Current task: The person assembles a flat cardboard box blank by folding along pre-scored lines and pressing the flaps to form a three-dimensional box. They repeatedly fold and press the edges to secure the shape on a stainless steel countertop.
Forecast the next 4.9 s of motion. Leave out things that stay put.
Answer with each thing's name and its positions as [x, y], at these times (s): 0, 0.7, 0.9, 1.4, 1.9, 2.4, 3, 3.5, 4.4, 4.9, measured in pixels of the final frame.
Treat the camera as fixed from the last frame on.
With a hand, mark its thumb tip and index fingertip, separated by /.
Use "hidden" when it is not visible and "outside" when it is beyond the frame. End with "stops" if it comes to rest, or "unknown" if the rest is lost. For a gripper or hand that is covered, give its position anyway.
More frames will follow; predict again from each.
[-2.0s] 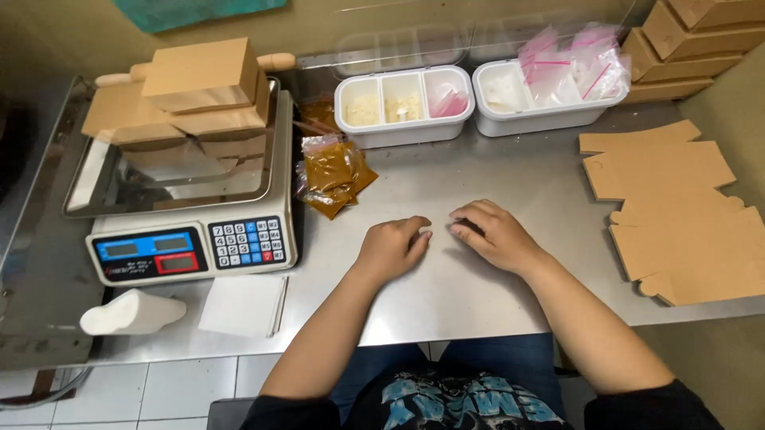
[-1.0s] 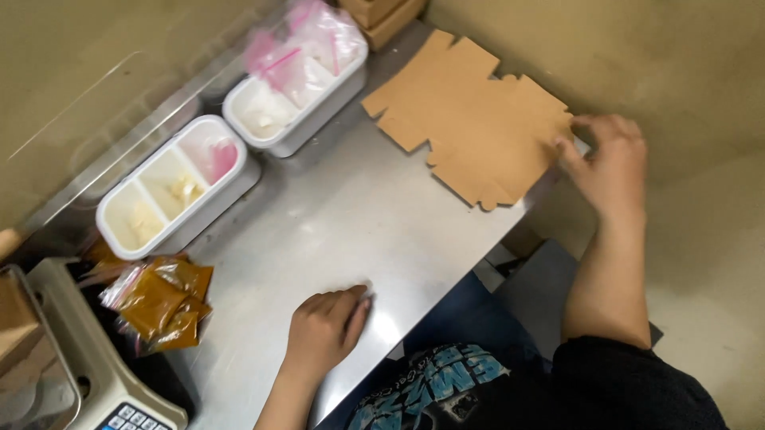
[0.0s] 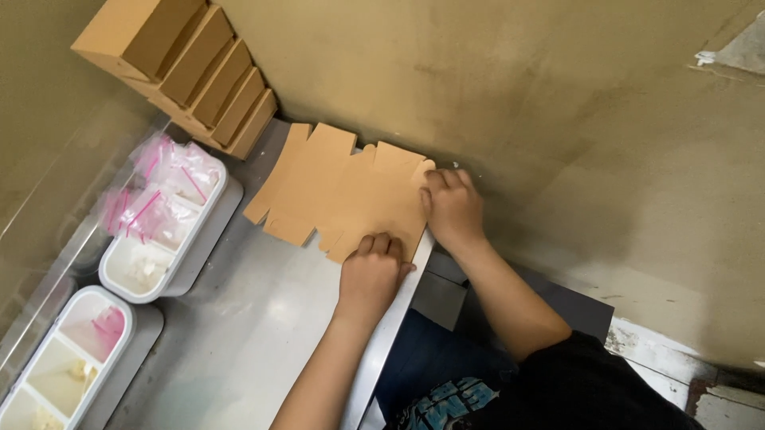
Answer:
flat brown cardboard box blank: [341, 193] [343, 195] [340, 195] [340, 191] [293, 190] [149, 333] [206, 385] [246, 375] [231, 424] outside
left hand: [407, 267]/[395, 243] [411, 262]/[396, 248] [416, 264]/[396, 246] [401, 253]/[391, 239] [275, 265]/[287, 271] outside outside outside/[102, 427] outside outside
right hand: [426, 193]/[430, 177] [432, 177]/[433, 172] [426, 175]/[428, 176] [406, 200]/[412, 177] [377, 216]/[385, 195] [263, 344]/[265, 291] [245, 354]/[237, 306] [307, 365]/[280, 331] outside/[255, 405] outside

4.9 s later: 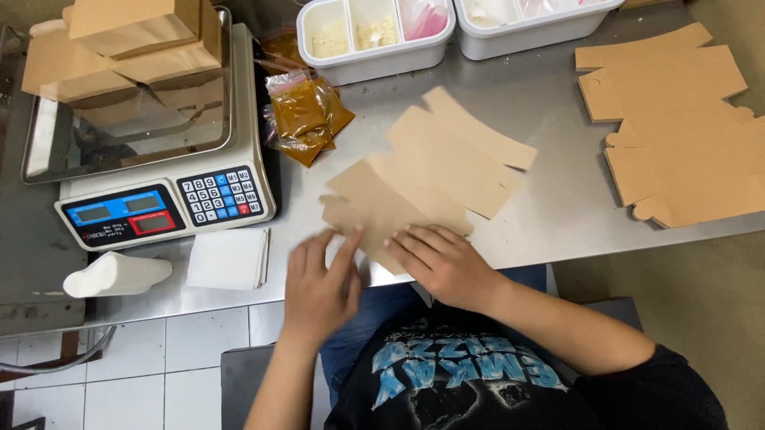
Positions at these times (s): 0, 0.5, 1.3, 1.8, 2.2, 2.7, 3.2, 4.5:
flat brown cardboard box blank: [424, 182] [424, 182] [430, 149] [430, 143] stops
left hand: [348, 265]/[360, 228] [419, 261]/[419, 261] [419, 203]/[422, 186] [419, 199]/[421, 184] [414, 244]/[415, 211] [399, 239]/[407, 210] stops
right hand: [398, 259]/[385, 243] [483, 246]/[470, 241] [470, 193]/[464, 177] [471, 194]/[463, 178] [465, 208]/[458, 194] [404, 246]/[408, 209] [465, 228]/[477, 198] [406, 257]/[409, 217]

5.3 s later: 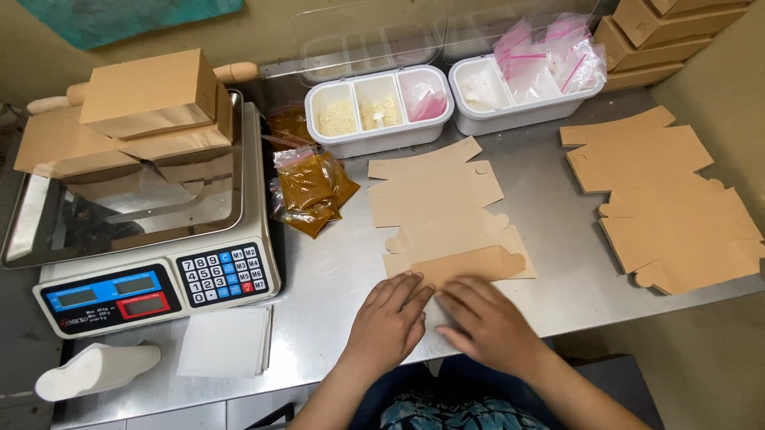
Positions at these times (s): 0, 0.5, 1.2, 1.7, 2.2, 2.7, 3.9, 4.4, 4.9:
flat brown cardboard box blank: [443, 216] [441, 218] [444, 219] [443, 220] [442, 225] [453, 247] [443, 246] [440, 240] [448, 234]
left hand: [421, 314]/[431, 289] [419, 315]/[430, 289] [420, 314]/[433, 288] [428, 318]/[433, 288] [425, 315]/[414, 268] [420, 314]/[428, 303] [401, 285]/[382, 256] [406, 290]/[413, 276] [416, 299]/[427, 276]
right hand: [433, 330]/[436, 295] [491, 308]/[493, 287] [447, 324]/[452, 292] [485, 289]/[495, 261] [474, 291]/[481, 253] [527, 295]/[526, 302] [496, 266]/[491, 238] [488, 267]/[480, 249] [433, 319]/[428, 298]

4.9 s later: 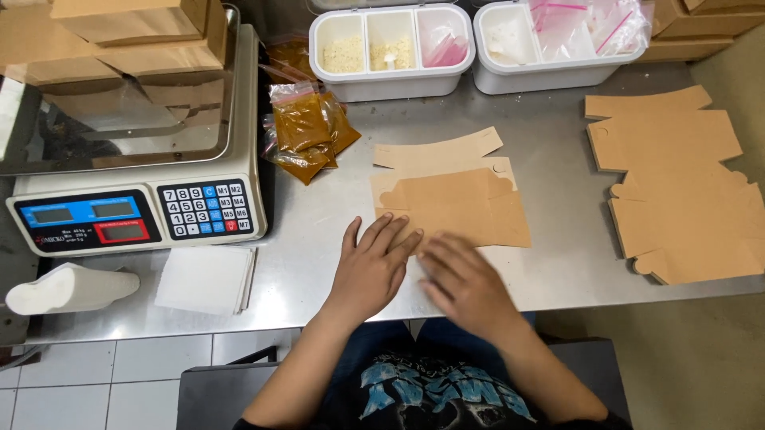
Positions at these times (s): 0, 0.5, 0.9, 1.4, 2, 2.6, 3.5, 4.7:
right hand: [419, 282]/[416, 261] [416, 288]/[418, 256] [480, 263]/[485, 247] [404, 281]/[410, 255] [465, 264]/[476, 251] [485, 256]/[489, 252] [474, 262]/[475, 257] [479, 252]/[482, 254]

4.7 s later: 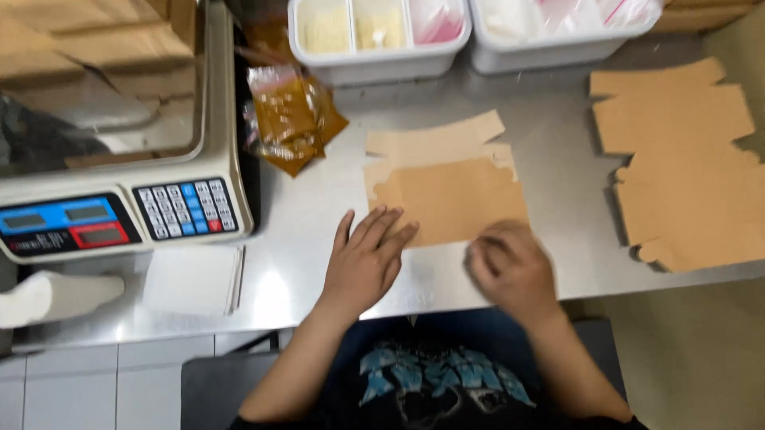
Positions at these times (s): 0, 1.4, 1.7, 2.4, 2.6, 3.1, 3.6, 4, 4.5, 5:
flat brown cardboard box blank: [443, 189] [439, 190] [439, 190] [451, 195] [451, 192] [453, 191] [451, 188] [452, 189] [450, 198] [456, 219]
left hand: [399, 254]/[412, 231] [390, 252]/[412, 231] [393, 253]/[413, 230] [417, 181]/[399, 147] [424, 229]/[399, 175] [412, 202]/[391, 158] [421, 222]/[405, 188] [422, 219]/[420, 191] [425, 260]/[444, 257] [412, 300]/[439, 276]
right hand: [478, 244]/[481, 245] [522, 233]/[525, 233] [508, 228]/[522, 202] [497, 168]/[502, 138] [502, 226]/[496, 149] [518, 195]/[510, 144] [524, 179]/[517, 144] [516, 204]/[505, 149] [545, 216]/[524, 180] [474, 231]/[464, 206]

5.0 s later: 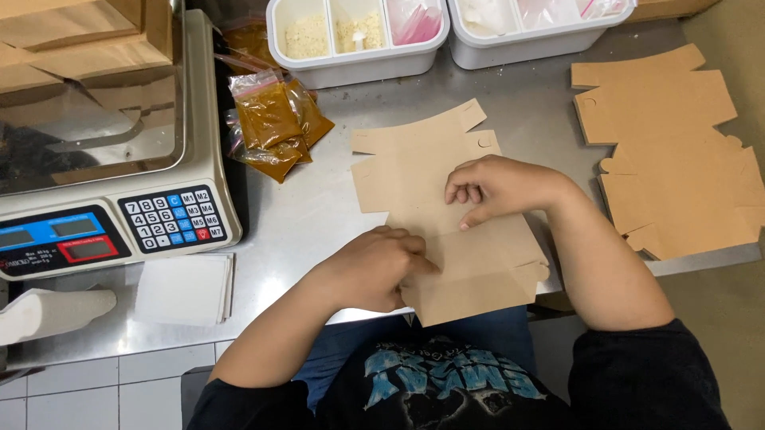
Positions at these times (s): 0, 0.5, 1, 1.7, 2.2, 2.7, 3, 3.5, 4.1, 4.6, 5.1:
flat brown cardboard box blank: [445, 217] [437, 212] [444, 207] [438, 201] [455, 218] [451, 212] [455, 220] [446, 217] [444, 220] stops
left hand: [405, 300]/[430, 275] [406, 191]/[382, 129] [415, 172]/[375, 106] [390, 138]/[378, 130] [420, 202]/[419, 195] [419, 261]/[428, 210] [427, 255]/[423, 220] [422, 252]/[420, 225] [401, 260]/[403, 223] stops
right hand: [464, 229]/[454, 204] [455, 214]/[445, 196] [437, 284]/[442, 212] [416, 284]/[432, 201] [416, 265]/[435, 189] [411, 279]/[427, 270] [401, 234]/[393, 193] [401, 229]/[418, 178] [397, 211]/[393, 175] [442, 200]/[468, 169] [427, 206]/[437, 177]

